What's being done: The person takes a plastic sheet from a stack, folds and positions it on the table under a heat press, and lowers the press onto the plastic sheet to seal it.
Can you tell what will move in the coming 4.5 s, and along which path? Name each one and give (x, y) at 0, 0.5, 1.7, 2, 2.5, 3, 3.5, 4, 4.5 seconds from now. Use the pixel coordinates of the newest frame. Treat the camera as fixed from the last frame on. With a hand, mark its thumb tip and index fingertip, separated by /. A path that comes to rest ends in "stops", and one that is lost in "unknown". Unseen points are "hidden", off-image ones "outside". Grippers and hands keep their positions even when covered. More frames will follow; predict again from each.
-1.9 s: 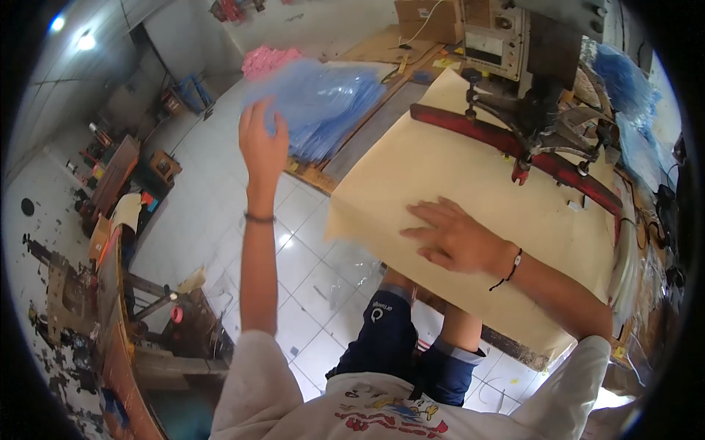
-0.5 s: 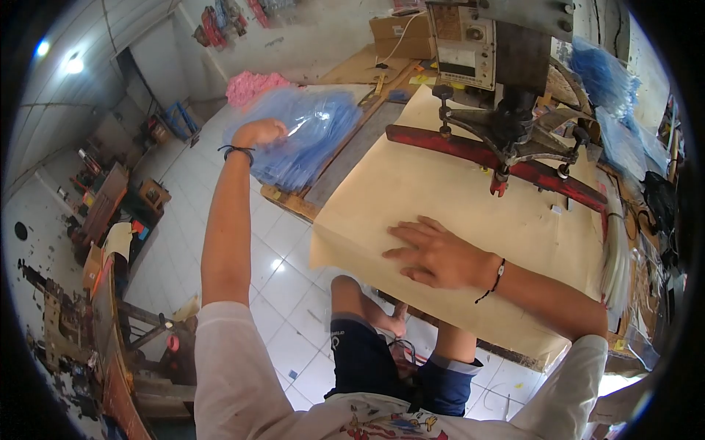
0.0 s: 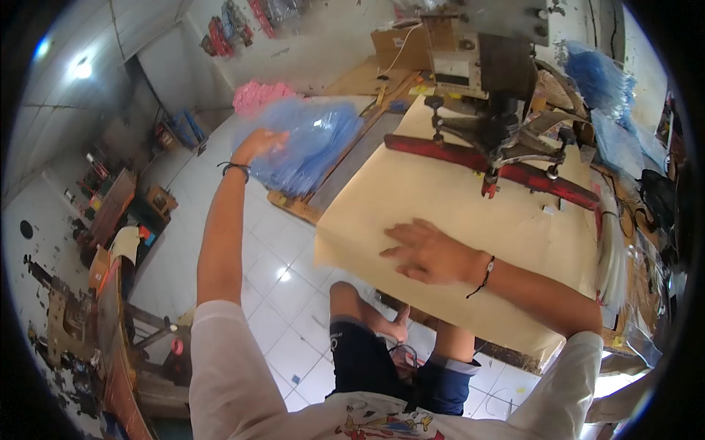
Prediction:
clear plastic sheet: (295, 123) (287, 118) (346, 221) (344, 222) (346, 225) (346, 219) (381, 226) (393, 206) (390, 207)
left hand: (285, 135)/(282, 144) (246, 114)/(247, 114) (342, 289)/(336, 275) (339, 288)/(330, 267) (338, 296)/(318, 270) (347, 301)/(331, 265) (345, 285)/(341, 261) (359, 263)/(360, 243) (345, 246)/(352, 241)
right hand: (406, 273)/(386, 258) (402, 273)/(384, 256) (411, 243)/(414, 209) (412, 238)/(419, 202) (423, 209)/(418, 203) (411, 251)/(411, 222) (451, 280)/(466, 259) (457, 254)/(460, 236) (459, 244)/(459, 237)

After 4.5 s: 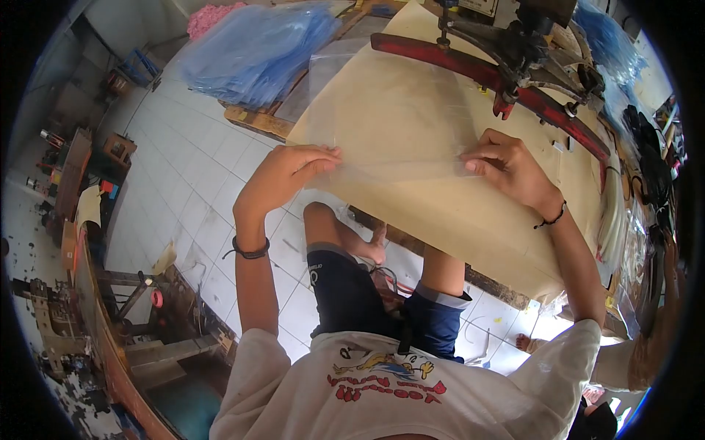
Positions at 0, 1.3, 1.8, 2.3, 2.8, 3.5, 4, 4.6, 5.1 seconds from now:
clear plastic sheet: (386, 115) (404, 126) (407, 123) (408, 123) (403, 122) (412, 122) (406, 121) (412, 120) (415, 118)
left hand: (326, 166)/(335, 159) (453, 156)/(450, 156) (456, 158)/(469, 151) (463, 161)/(471, 147) (461, 158)/(477, 139) (463, 160)/(482, 141) (462, 161)/(479, 140) (466, 155)/(487, 148) (466, 157)/(486, 142)
right hand: (472, 168)/(469, 160) (484, 160)/(485, 162) (496, 172)/(504, 165) (494, 170)/(490, 162) (490, 161)/(484, 153) (494, 157)/(491, 138) (486, 148)/(480, 137) (497, 163)/(499, 152) (493, 163)/(492, 148)

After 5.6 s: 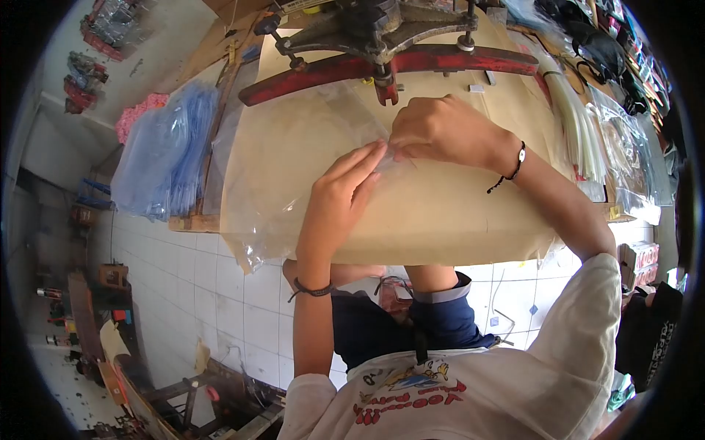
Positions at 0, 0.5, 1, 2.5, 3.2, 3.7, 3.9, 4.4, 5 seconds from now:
left hand: (376, 175)/(384, 143) (376, 175)/(385, 145) (382, 177)/(396, 149) (388, 175)/(390, 157) (389, 171)/(391, 154) (391, 166)/(390, 153) (385, 164)/(387, 152) stops
right hand: (406, 155)/(402, 143) (411, 159)/(401, 156) (423, 185)/(403, 171) (419, 188)/(406, 173) (416, 175)/(409, 169) (420, 175)/(417, 169) (416, 175)/(408, 165) (404, 171)/(408, 166) (402, 168)/(412, 165)

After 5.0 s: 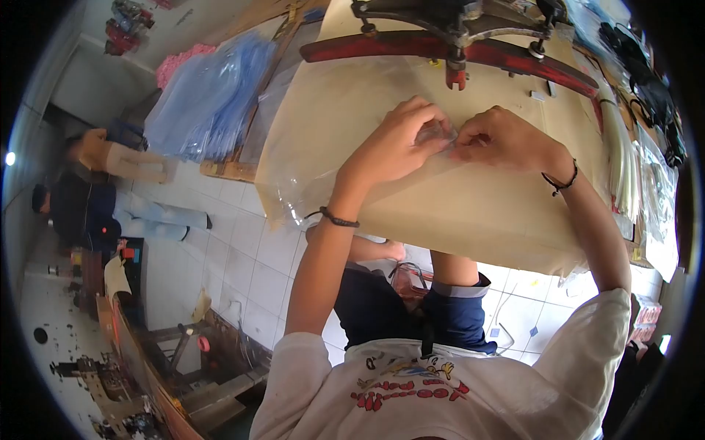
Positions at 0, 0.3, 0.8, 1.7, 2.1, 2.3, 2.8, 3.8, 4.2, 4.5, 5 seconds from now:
clear plastic sheet: (352, 132) (348, 134) (350, 130) (350, 130) (347, 138) (344, 140) (342, 136) (340, 133) stops
right hand: (459, 154)/(467, 154) (461, 154)/(471, 155) (463, 153)/(477, 151) (462, 163)/(476, 157) (465, 161)/(475, 157) (466, 162)/(476, 159) (463, 173)/(458, 155) (458, 221)/(463, 160) (468, 203)/(467, 163) (451, 197)/(444, 146) (444, 224)/(445, 145)

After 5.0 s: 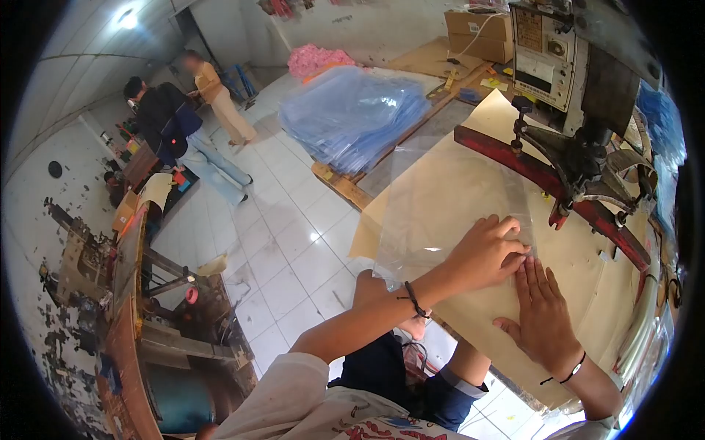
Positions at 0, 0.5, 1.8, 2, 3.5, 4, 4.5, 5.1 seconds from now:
clear plastic sheet: (457, 214) (454, 217) (453, 201) (457, 202) (463, 199) stops
left hand: (518, 260)/(523, 249) (528, 391)/(533, 388) (412, 260)/(411, 243) (404, 260)/(402, 238) (392, 250)/(393, 234) (394, 231)/(395, 232) (393, 231)/(400, 240) (392, 235)/(395, 231)
right hand: (493, 325)/(526, 266) (504, 322)/(529, 268) (486, 290)/(494, 248) (430, 270)/(427, 250) (420, 265)/(409, 241) (422, 257)/(412, 231) (422, 255)/(413, 234) (420, 252)/(413, 240)

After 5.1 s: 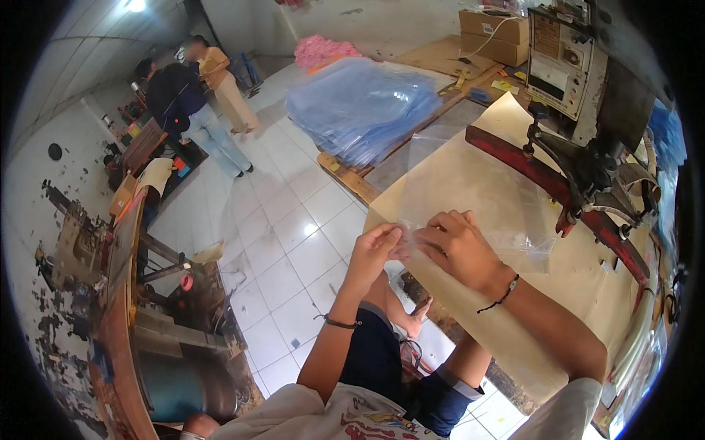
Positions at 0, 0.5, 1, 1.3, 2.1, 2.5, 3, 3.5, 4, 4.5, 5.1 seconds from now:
left hand: (399, 232)/(402, 228) (401, 233)/(402, 224) (401, 246)/(398, 235) (399, 249)/(404, 240) (413, 242)/(415, 242) (412, 243)/(409, 238) (408, 247)/(404, 236) (412, 253)/(405, 230) (404, 245)/(401, 226) (400, 230)/(397, 215) (407, 227)/(407, 217)
right hand: (428, 251)/(421, 238) (427, 246)/(422, 234) (425, 247)/(421, 235) (426, 247)/(420, 232) (425, 240)/(418, 233) (425, 241)/(417, 231) (426, 241)/(419, 232) (426, 239)/(419, 230) (425, 240)/(414, 225) stops

